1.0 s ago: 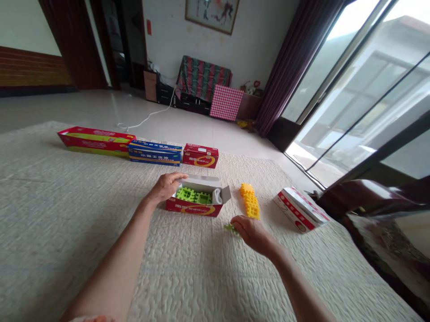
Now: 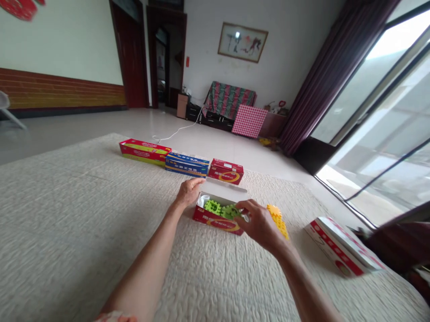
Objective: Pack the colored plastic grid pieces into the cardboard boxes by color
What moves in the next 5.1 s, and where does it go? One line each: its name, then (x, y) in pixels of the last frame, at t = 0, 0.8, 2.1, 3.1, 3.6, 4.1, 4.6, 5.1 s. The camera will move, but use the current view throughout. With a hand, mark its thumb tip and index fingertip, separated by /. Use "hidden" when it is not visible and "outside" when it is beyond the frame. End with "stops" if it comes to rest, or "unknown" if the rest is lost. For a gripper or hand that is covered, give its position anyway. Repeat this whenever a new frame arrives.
red cardboard box with yellow swoosh: (219, 216) (222, 216) (233, 226) (231, 225) stops
left hand: (199, 185)/(206, 181) (185, 193)/(184, 185) (214, 202)/(213, 196) (211, 199)/(214, 194) (212, 203)/(213, 195) (211, 205)/(214, 196) (208, 203)/(211, 194) (212, 207)/(216, 196)
right hand: (240, 219)/(236, 211) (265, 218)/(258, 209) (253, 221)/(257, 209) (254, 220)/(253, 216) (255, 219)/(252, 218) (256, 221)/(250, 218) (252, 218)/(248, 207) (250, 219)/(251, 208)

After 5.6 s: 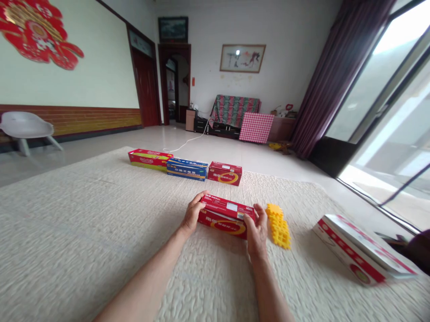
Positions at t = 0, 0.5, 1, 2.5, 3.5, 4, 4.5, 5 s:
red cardboard box with yellow swoosh: (225, 216) (226, 215) (230, 204) (265, 181) stops
white and red cardboard box: (361, 250) (361, 250) (361, 250) (361, 250) (277, 222) (224, 226) (231, 227) (233, 229)
left hand: (204, 204)/(208, 192) (204, 202)/(207, 193) (213, 192)/(215, 187) (247, 195)/(248, 191) (257, 219)/(253, 200) (212, 221)/(212, 201) (212, 214)/(213, 201) (215, 219)/(213, 200)
right hand: (247, 214)/(256, 205) (245, 221)/(253, 212) (249, 207)/(244, 198) (292, 197)/(294, 186) (290, 240)/(291, 209) (232, 239)/(229, 210) (253, 233)/(254, 216) (257, 225)/(255, 218)

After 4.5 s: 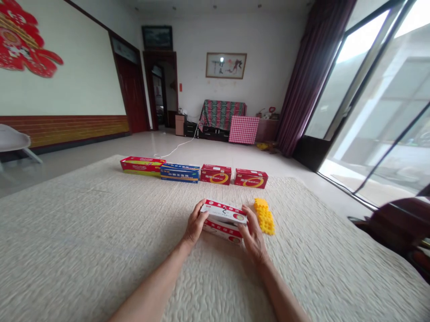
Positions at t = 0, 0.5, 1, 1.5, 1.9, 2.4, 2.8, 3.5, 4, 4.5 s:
white and red cardboard box: (223, 221) (226, 223) (228, 224) (230, 226) (232, 228) (227, 227) (228, 230) (227, 225) (227, 224) (230, 214)
left hand: (206, 211)/(206, 200) (208, 214)/(206, 199) (210, 220)/(211, 200) (213, 220)/(213, 200) (213, 216)/(215, 203) (201, 208)/(200, 197) (204, 213)/(212, 207) (209, 215)/(217, 208) (209, 213)/(216, 206) (212, 204)/(218, 196)
right hand: (242, 222)/(242, 209) (244, 215)/(243, 211) (245, 218)/(242, 211) (244, 215)/(242, 212) (256, 208)/(258, 209) (243, 214)/(246, 208) (237, 223)/(243, 215) (252, 213)/(245, 204) (255, 217)/(248, 215) (255, 216)/(249, 211)

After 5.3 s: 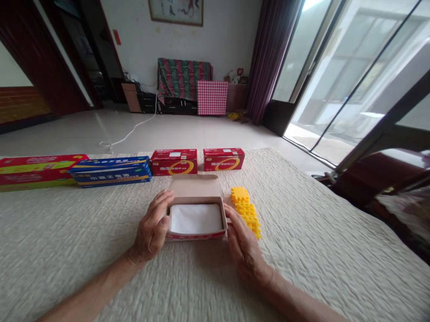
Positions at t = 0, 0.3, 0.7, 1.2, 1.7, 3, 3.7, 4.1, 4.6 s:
white and red cardboard box: (196, 220) (196, 220) (195, 220) (196, 219) (188, 221) (194, 208) stops
yellow four-pane window grid piece: hidden (250, 226) (248, 228) (253, 206) (191, 216) (189, 205) stops
solid yellow square grid piece: hidden hidden hidden (248, 225) (248, 225) (248, 225) (248, 225) (249, 226) (184, 197)
left hand: (166, 216)/(175, 198) (166, 217)/(175, 197) (166, 215)/(175, 196) (171, 226)/(173, 196) (177, 223)/(179, 192) (178, 221)/(186, 184) (181, 222)/(185, 184) (181, 222)/(183, 184) (178, 222)/(177, 179)
right hand: (231, 228)/(222, 209) (249, 235)/(241, 218) (253, 241)/(246, 222) (253, 216)/(251, 199) (197, 214)/(191, 200) (241, 197)/(232, 187) (252, 233)/(242, 215) (258, 221)/(254, 225) (192, 188)/(189, 191)

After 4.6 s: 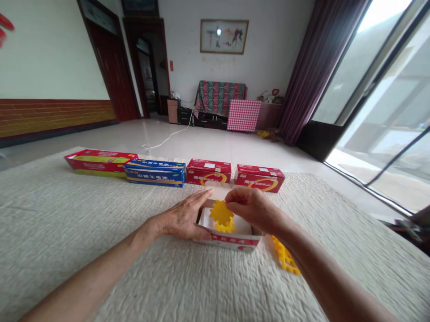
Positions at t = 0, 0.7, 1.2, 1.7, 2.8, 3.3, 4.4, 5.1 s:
solid yellow square grid piece: (221, 213) (223, 223) (213, 221) stops
yellow open-frame grid piece: (288, 259) hidden hidden hidden (288, 256) (279, 215) (236, 226) (236, 226)
yellow arch-opening grid piece: hidden hidden hidden hidden hidden (284, 247) (286, 246) (253, 208)
right hand: (231, 206)/(228, 207) (233, 219)/(232, 224) (223, 218)/(224, 220) (221, 224)/(223, 225) (294, 251)/(288, 247) (283, 207)/(280, 206) (297, 243)/(290, 238) (258, 201)/(256, 200)

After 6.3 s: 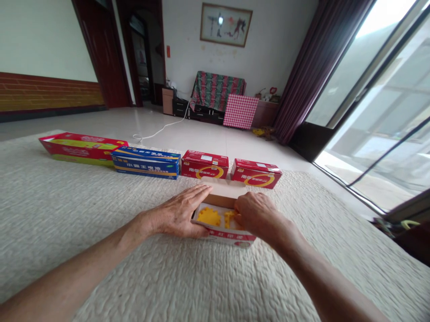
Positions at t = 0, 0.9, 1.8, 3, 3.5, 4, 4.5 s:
solid yellow square grid piece: (280, 240) (280, 240) (280, 240) (280, 240) (285, 269) (220, 211) (209, 216)
right hand: (240, 213)/(241, 215) (241, 210)/(240, 212) (254, 204)/(256, 211) (279, 266)/(277, 242) (302, 287)/(274, 247) (224, 219)/(220, 206) (242, 198)/(241, 192)

